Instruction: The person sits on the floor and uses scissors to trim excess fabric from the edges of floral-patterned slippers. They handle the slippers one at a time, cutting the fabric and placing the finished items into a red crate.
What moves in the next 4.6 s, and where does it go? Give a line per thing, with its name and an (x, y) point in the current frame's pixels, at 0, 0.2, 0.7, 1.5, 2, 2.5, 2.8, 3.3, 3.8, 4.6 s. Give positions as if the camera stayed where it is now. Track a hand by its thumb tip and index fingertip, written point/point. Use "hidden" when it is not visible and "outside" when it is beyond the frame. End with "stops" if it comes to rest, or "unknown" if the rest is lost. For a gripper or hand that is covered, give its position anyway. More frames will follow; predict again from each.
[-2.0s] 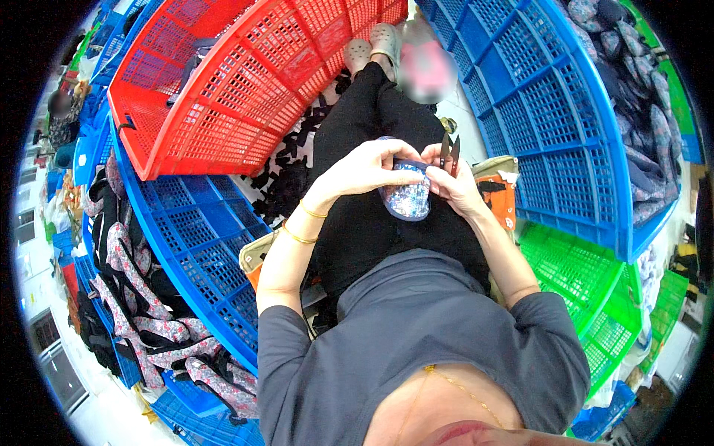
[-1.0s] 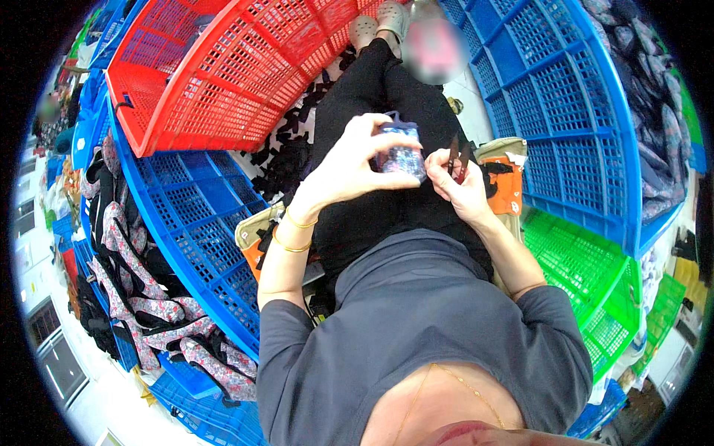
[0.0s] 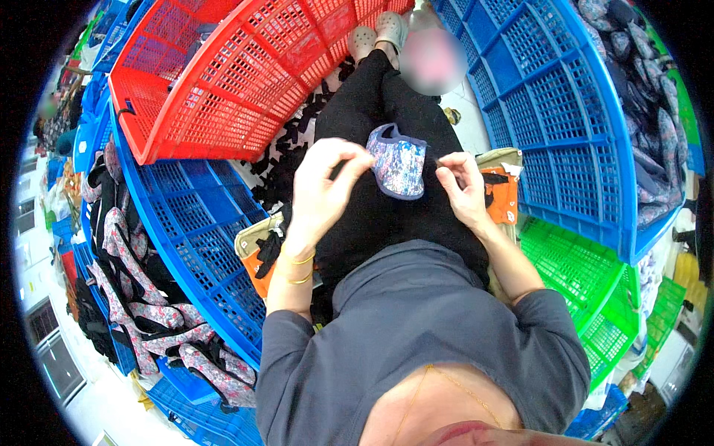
small black thread scissors: (460, 178) (444, 168) (434, 168) (413, 168) (447, 112) (432, 144) (425, 144) (413, 145) (404, 159) hidden
blue floral slipper with navy sole: (398, 164) (396, 164) (378, 136) (381, 129) (371, 140) (383, 162) (384, 169) (384, 175) (398, 173) (138, 3)
left hand: (365, 161)/(362, 159) (363, 167)/(380, 183) (373, 160)/(397, 140) (380, 151)/(403, 136) (360, 175)/(405, 165) (384, 156)/(380, 127) (374, 149)/(377, 133) (376, 154)/(382, 140) (400, 165)/(381, 141) (192, 53)/(195, 44)
right hand: (434, 172)/(440, 159) (420, 179)/(423, 156) (441, 161)/(431, 137) (412, 182)/(414, 163) (426, 132)/(406, 93) (397, 161)/(407, 141) (419, 155)/(418, 135) (403, 151)/(405, 146) (394, 168)/(406, 151) outside

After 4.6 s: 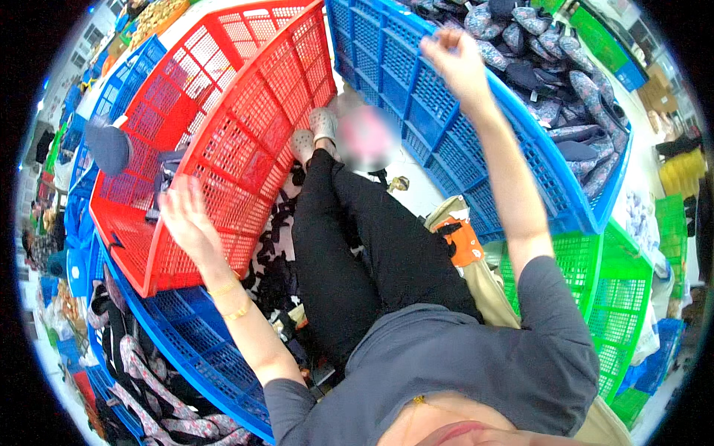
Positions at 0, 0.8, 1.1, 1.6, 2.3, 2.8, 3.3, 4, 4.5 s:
small black thread scissors: hidden outside (410, 191) (403, 224) (382, 237) (381, 212) (367, 206) (381, 225) (389, 237)
blue floral slipper with navy sole: hidden outside (325, 178) (337, 243) (359, 250) (345, 243) (347, 244) (353, 248) (357, 258)
left hand: (170, 197)/(168, 186) (298, 213)/(293, 199) (298, 194)/(298, 179) (341, 247)/(322, 224) (351, 236)/(354, 216) (346, 211)/(345, 204) (352, 208)/(344, 199) (330, 216)/(335, 209) (352, 266)/(350, 247)
right hand: (422, 46)/(436, 37) outside (387, 200)/(383, 185) (380, 240)/(376, 222) (378, 240)/(365, 223) (381, 225)/(374, 204) (358, 223)/(362, 201) (381, 217)/(381, 207) (385, 249)/(381, 233)

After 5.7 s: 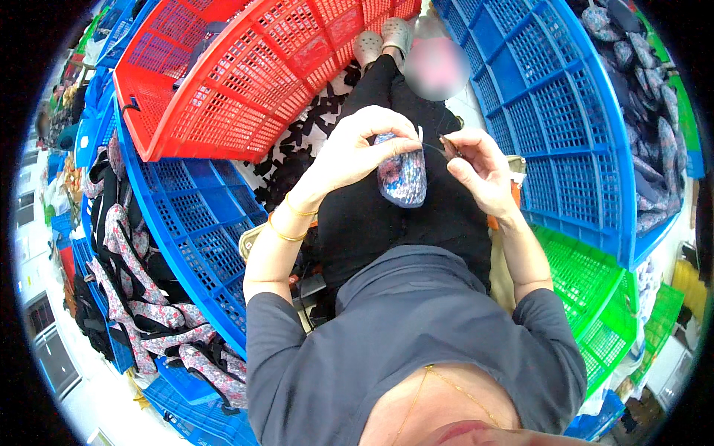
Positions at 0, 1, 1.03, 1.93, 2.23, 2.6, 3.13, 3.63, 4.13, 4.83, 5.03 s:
small black thread scissors: (450, 151) (442, 176) (450, 170) (436, 158) (432, 155) (411, 153) (452, 118) (460, 114) (518, 61) (590, 0) (554, 29)
blue floral slipper with navy sole: (402, 173) (400, 166) (400, 166) (389, 154) (387, 174) (387, 183) (390, 168) (410, 165) (168, 19) hidden hidden
blue floral slipper with navy sole: hidden hidden hidden hidden hidden hidden hidden hidden hidden outside (388, 72)
left hand: (409, 147)/(410, 140) (318, 102)/(326, 96) (315, 110)/(312, 103) (389, 146)/(385, 128) (367, 151)/(378, 141) (362, 157)/(384, 148) (392, 162)/(381, 140) (406, 155)/(379, 129) (227, 80)/(216, 74) (362, 66)/(362, 47) (372, 59)/(365, 30)
right hand: (447, 168)/(448, 141) (435, 188)/(442, 170) (436, 186)/(443, 167) (409, 213)/(400, 195) (434, 166)/(434, 142) (403, 159)/(405, 143) (457, 116)/(443, 116) (444, 111)/(438, 117) (591, 2)/(596, 5) outside (443, 98)/(438, 90)

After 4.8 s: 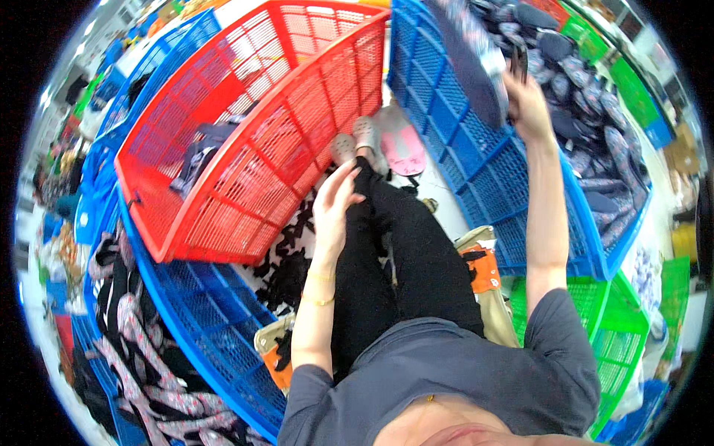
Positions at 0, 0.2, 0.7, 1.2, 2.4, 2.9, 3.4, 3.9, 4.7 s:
small black thread scissors: (519, 67) (493, 111) (423, 217) (436, 187) (409, 208) (405, 222) (400, 237) (394, 253) hidden
blue floral slipper with navy sole: (471, 61) (370, 183) (390, 246) (392, 240) (391, 240) (396, 257) (382, 241) (393, 254) (381, 213)
left hand: (347, 183)/(344, 164) (355, 179)/(345, 150) (384, 262)/(386, 245) (405, 223)/(396, 216) (397, 205)/(399, 198) (403, 249)/(395, 236) (384, 265)/(372, 258) (386, 268)/(378, 258) (409, 286)/(412, 278)
right hand: (499, 76)/(496, 78) (414, 197)/(410, 190) (407, 217)/(400, 221) (411, 202)/(409, 193) (402, 218)/(405, 207) (409, 252)/(406, 265) (406, 237)/(404, 224) (403, 261)/(397, 243) (420, 240)/(396, 245)

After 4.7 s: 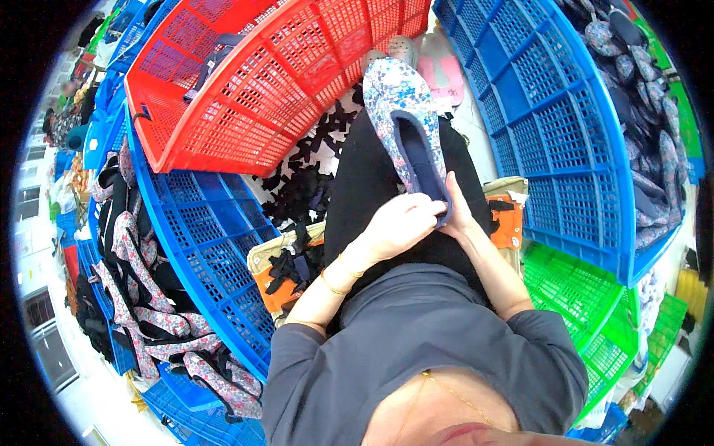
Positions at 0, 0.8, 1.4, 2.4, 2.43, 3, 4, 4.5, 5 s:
small black thread scissors: hidden hidden (450, 152) hidden hidden hidden (451, 168) (458, 143) (431, 136)
blue floral slipper with navy sole: (406, 134) (388, 186) (391, 180) (208, 45) (208, 45) hidden hidden hidden hidden
blue floral slipper with navy sole: hidden hidden hidden hidden hidden hidden (418, 174) (405, 172) (404, 167)
left hand: (425, 222)/(430, 213) (380, 180)/(380, 162) (392, 183)/(379, 158) (298, 126)/(286, 114) (304, 132)/(291, 120) (382, 64)/(390, 52) (400, 180)/(414, 160) (406, 142)/(402, 136) (408, 129)/(405, 127)
right hand: (445, 172)/(417, 172) (411, 179)/(408, 163) (456, 131)/(441, 135) (632, 53)/(644, 57) (631, 56)/(644, 60) unknown

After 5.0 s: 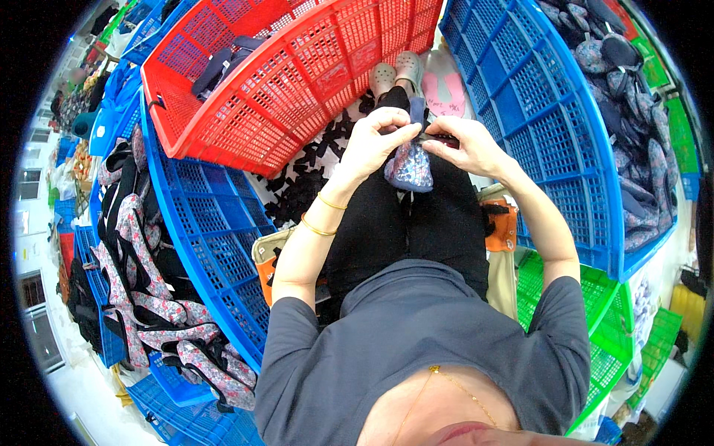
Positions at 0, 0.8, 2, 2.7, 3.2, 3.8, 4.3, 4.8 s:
small black thread scissors: (435, 137) (458, 126) (435, 163) (431, 177) (460, 159) hidden hidden (413, 158)
blue floral slipper with navy sole: (409, 165) (415, 170) (414, 187) (409, 189) (421, 178) (428, 140) (394, 164) (393, 182)
left hand: (415, 130)/(412, 128) (378, 105)/(368, 99) (411, 173)/(422, 163) (410, 188)/(417, 180) (423, 204)/(430, 189) (433, 222)/(452, 217) (393, 161)/(384, 139) (384, 172)/(383, 151)
right hand: (427, 149)/(434, 135) (450, 134)/(451, 129) (430, 162)/(434, 151) (425, 187)/(427, 176) (459, 155)/(446, 159) (463, 163)/(422, 165) (414, 204)/(426, 177) (411, 168)/(414, 155)

